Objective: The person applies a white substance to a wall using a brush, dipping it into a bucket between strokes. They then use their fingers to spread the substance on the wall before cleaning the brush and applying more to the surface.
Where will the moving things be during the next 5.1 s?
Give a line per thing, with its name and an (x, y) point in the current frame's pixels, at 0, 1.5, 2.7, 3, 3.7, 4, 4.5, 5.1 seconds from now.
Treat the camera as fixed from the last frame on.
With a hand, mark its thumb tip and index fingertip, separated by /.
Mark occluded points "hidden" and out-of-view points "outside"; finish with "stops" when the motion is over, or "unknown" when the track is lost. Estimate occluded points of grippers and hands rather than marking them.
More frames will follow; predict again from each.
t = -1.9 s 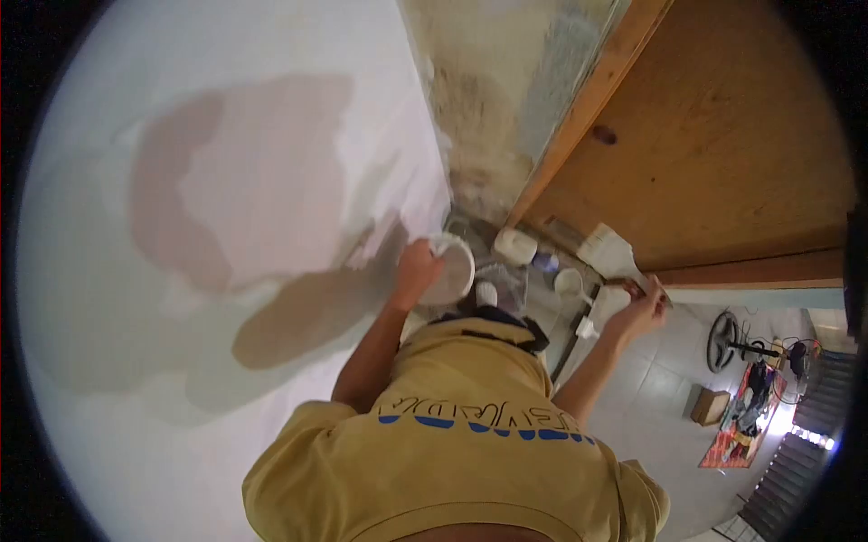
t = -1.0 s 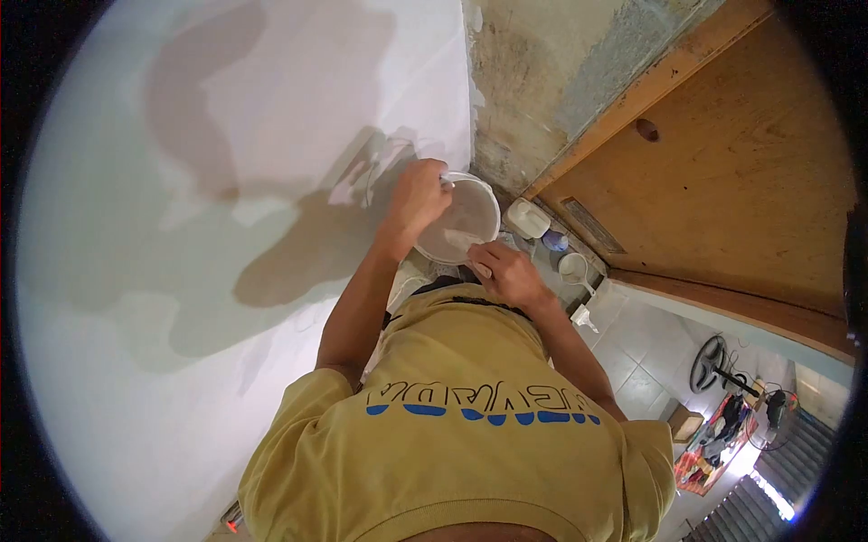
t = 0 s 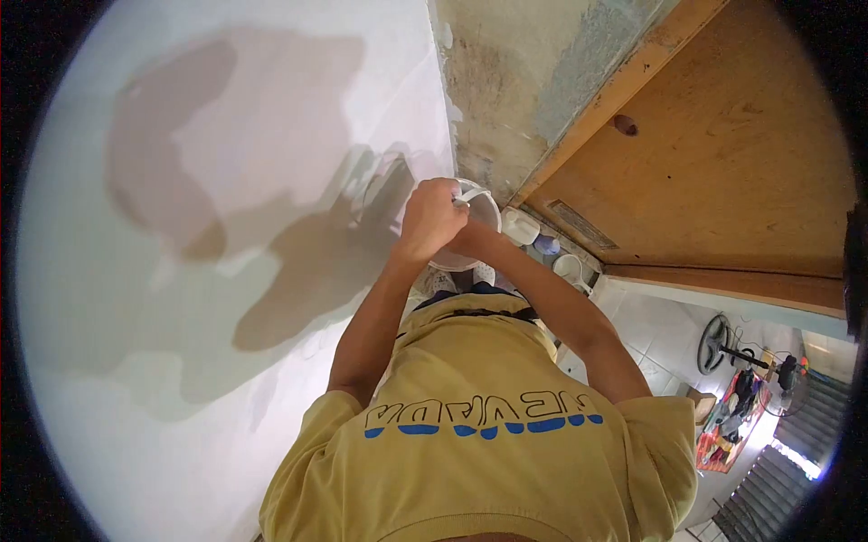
small white paint bucket: (458, 225) (494, 246) (445, 225) (450, 221) (450, 209) (438, 200) (460, 190) (460, 200)
wide paint-covered brush: hidden hidden (514, 252) (581, 196) (473, 147) (448, 154) (453, 152) (458, 168)
left hand: (460, 202)/(451, 196) (507, 219)/(494, 206) (444, 180)/(436, 181) (454, 192)/(457, 189) (471, 182)/(470, 170) (471, 176)/(470, 163) (468, 177)/(468, 164) (469, 188)/(468, 186)
right hand: (437, 231)/(428, 218) (494, 244)/(492, 239) (561, 280)/(548, 262) (620, 244)/(607, 215) (524, 187)/(503, 170) (505, 184)/(483, 174) (505, 212)/(493, 197) (572, 16)/outside

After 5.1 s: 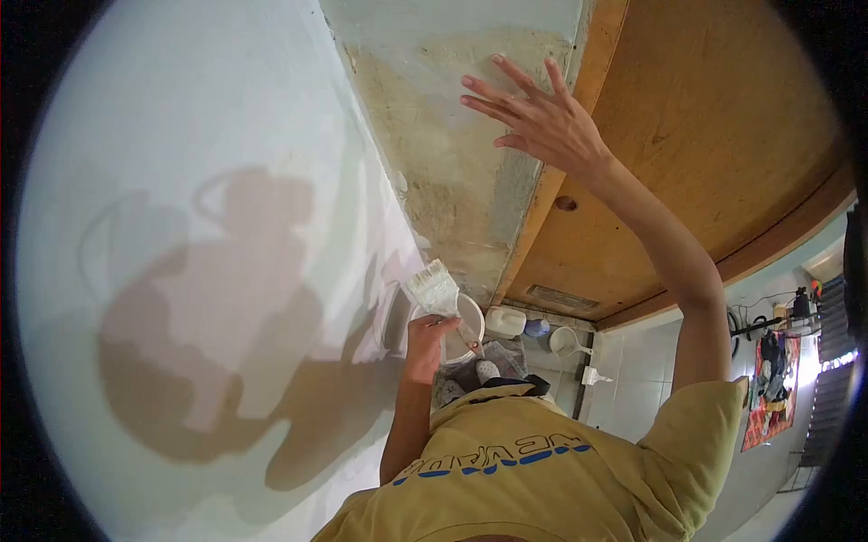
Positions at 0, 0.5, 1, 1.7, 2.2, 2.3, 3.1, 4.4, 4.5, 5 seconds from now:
small white paint bucket: (452, 329) (458, 326) (459, 329) (447, 336) (450, 340) (453, 341) (480, 343) (480, 345) (478, 345) (474, 336)
wide paint-covered brush: (442, 302) (454, 298) (452, 300) (440, 308) (441, 313) (447, 313) (472, 314) (478, 316) (477, 314) (471, 304)
left hand: (456, 317)/(455, 315) (467, 316)/(465, 317) (463, 318)/(465, 316) (454, 324)/(452, 324) (457, 331)/(454, 325) (462, 331)/(460, 327) (482, 332)/(480, 331) (488, 332)/(486, 330) (488, 337)/(484, 328) (482, 327)/(481, 323)
right hand: (498, 145)/(464, 100) (490, 141)/(475, 87) (512, 106)/(536, 69) (515, 114)/(550, 90) (574, 143)/(575, 109) (591, 157)/(577, 115) (649, 203)/(624, 131) (584, 239)/(607, 198) (557, 242)/(576, 214) (503, 339)/(506, 335)

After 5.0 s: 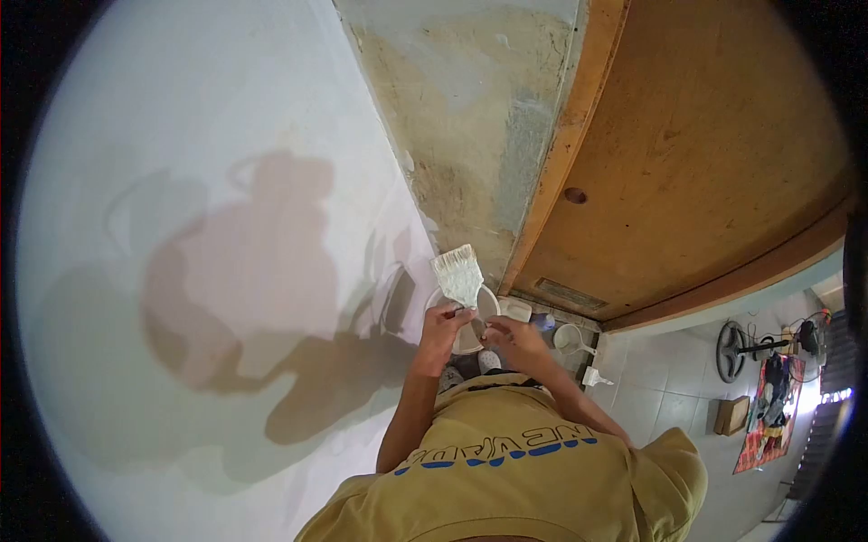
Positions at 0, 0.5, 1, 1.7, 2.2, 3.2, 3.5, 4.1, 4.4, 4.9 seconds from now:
small white paint bucket: (464, 318) (467, 315) (443, 331) (435, 327) (440, 333) (438, 329) (443, 327) (442, 336) (451, 339) (452, 345)
wide paint-covered brush: (464, 286) (465, 276) (513, 199) (510, 161) (504, 34) (473, 22) (496, 25) (572, 47) (510, 74) (427, 35)
left hand: (472, 310)/(473, 306) (478, 298)/(479, 298) (458, 305)/(459, 307) (439, 303)/(442, 306) (445, 310)/(445, 315) (446, 300)/(446, 310) (451, 302)/(449, 312) (457, 312)/(449, 325) (462, 315)/(457, 326) (463, 323)/(464, 324)
right hand: (492, 324)/(496, 321) (481, 319)/(487, 298) (534, 243)/(539, 227) (565, 186)/(560, 177) (549, 69)/(550, 51) (494, 62)/(495, 50) (520, 68)/(520, 55) (604, 90)/(607, 75) (545, 132)/(544, 114) (460, 62)/(462, 48)

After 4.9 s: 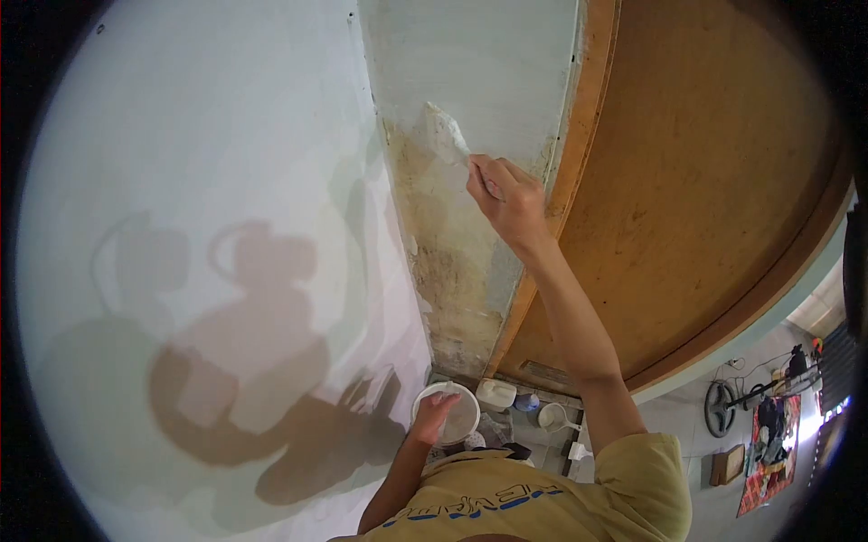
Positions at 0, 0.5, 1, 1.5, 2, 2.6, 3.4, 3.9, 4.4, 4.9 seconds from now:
wide paint-covered brush: (452, 144) (571, 169) (542, 139) (459, 132) (590, 166) (455, 142) (456, 129) (565, 137) (532, 125) (429, 88)
left hand: (457, 393)/(457, 395) (470, 392)/(461, 400) (465, 389)/(452, 398) (454, 389)/(443, 398) (466, 389)/(452, 398) (455, 390)/(453, 393) (450, 388)/(451, 394) (458, 388)/(449, 399) (454, 390)/(443, 401) (449, 390)/(435, 402)
right hand: (474, 167)/(477, 157) (603, 198)/(607, 189) (577, 171)/(580, 158) (491, 150)/(493, 141) (631, 199)/(630, 192) (486, 165)/(487, 152) (495, 147)/(495, 138) (611, 158)/(608, 151) (580, 148)/(578, 139) (462, 92)/(463, 87)

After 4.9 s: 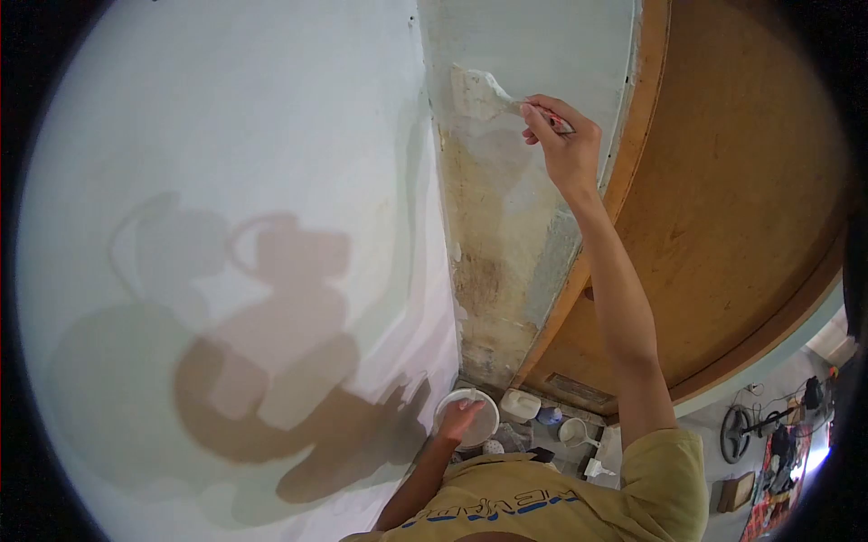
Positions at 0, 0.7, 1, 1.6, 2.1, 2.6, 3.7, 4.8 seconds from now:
small white paint bucket: (467, 419) (488, 423) (482, 421) (458, 422) (477, 415) (459, 424) (489, 418) (477, 397)
wide paint-covered brush: (495, 98) (677, 157) (565, 125) (489, 89) (662, 138) (463, 79) (673, 260) (488, 411)
left hand: (483, 399)/(467, 410) (504, 404)/(497, 411) (493, 400)/(482, 411) (474, 398)/(469, 405) (486, 396)/(474, 404) (471, 402)/(465, 409) (499, 394)/(492, 401) (461, 381)/(461, 371)
right hand: (528, 104)/(527, 99) (718, 196)/(717, 185) (610, 153)/(607, 142) (526, 101)/(527, 95) (708, 173)/(705, 165) (500, 91)/(500, 83) (727, 288)/(722, 281) (500, 423)/(501, 414)

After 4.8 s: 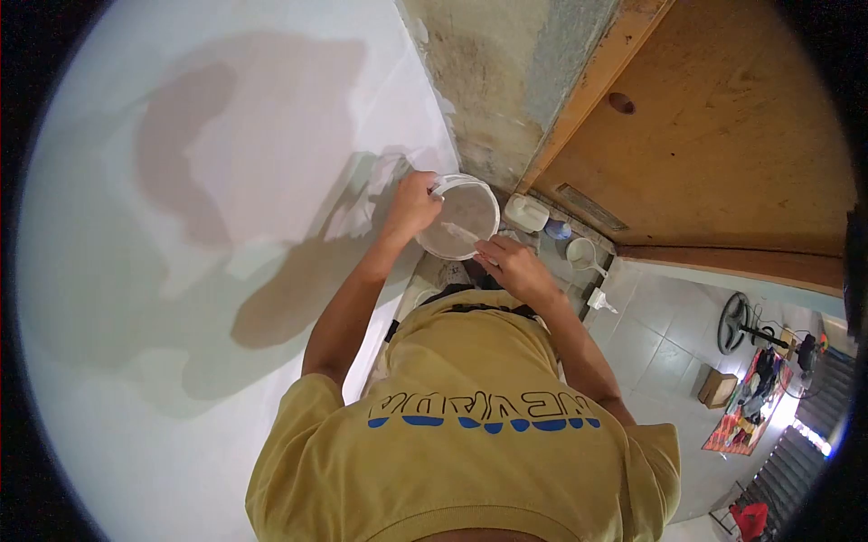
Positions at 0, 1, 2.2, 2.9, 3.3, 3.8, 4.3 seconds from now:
small white paint bucket: (457, 217) (450, 217) (484, 238) (488, 241) (469, 224) (448, 198) (450, 197)
wide paint-covered brush: (465, 240) hidden hidden hidden hidden (537, 214) (520, 161)
left hand: (436, 196)/(437, 182) (450, 206)/(444, 200) (485, 217)/(475, 208) (491, 224)/(481, 215) (480, 216)/(474, 208) (445, 162)/(435, 175) (460, 166)/(460, 162)
right hand: (481, 259)/(482, 245) (457, 228)/(460, 224) (478, 239)/(477, 235) (485, 246)/(486, 240) (487, 239)/(485, 233) (588, 237)/(575, 227) (565, 214)/(538, 191)

